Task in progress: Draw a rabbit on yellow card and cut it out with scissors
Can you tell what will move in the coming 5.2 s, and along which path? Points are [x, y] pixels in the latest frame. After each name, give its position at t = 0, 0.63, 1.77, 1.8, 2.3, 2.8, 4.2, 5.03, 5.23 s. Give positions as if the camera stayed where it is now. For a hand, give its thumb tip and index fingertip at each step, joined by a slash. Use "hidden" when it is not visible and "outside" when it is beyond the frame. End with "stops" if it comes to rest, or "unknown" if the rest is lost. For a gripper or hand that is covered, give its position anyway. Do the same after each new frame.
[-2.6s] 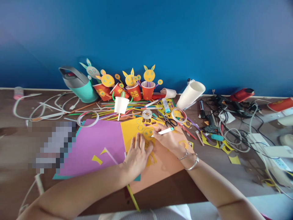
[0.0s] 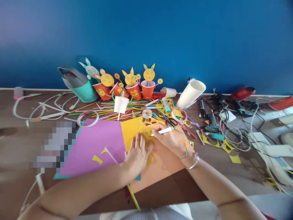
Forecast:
right hand: [154, 130]/[155, 131] [154, 129]/[156, 131] [157, 126]/[161, 130] [157, 126]/[161, 130] [155, 127]/[159, 130] [156, 126]/[160, 130] [157, 127]/[162, 131] unknown

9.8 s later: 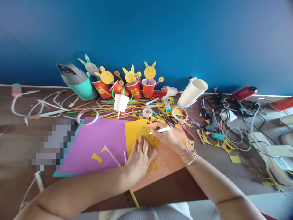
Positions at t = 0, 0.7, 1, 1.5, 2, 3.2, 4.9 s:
white marker pen with teal end: [162, 130] [161, 131] [167, 125] [170, 124] [170, 125] [167, 126] [162, 130]
yellow card with rabbit drawing: [142, 147] [142, 147] [142, 147] [143, 144] [144, 145] [148, 154] [148, 154]
left hand: [147, 158]/[154, 147] [147, 158]/[153, 147] [147, 157]/[153, 147] [143, 149]/[148, 141] [141, 145]/[145, 135] [144, 151]/[149, 140] [144, 152]/[150, 141]
right hand: [153, 128]/[154, 131] [153, 130]/[157, 132] [157, 121]/[161, 126] [159, 119]/[164, 125] [160, 119]/[165, 125] [157, 122]/[162, 126] [154, 128]/[160, 131]

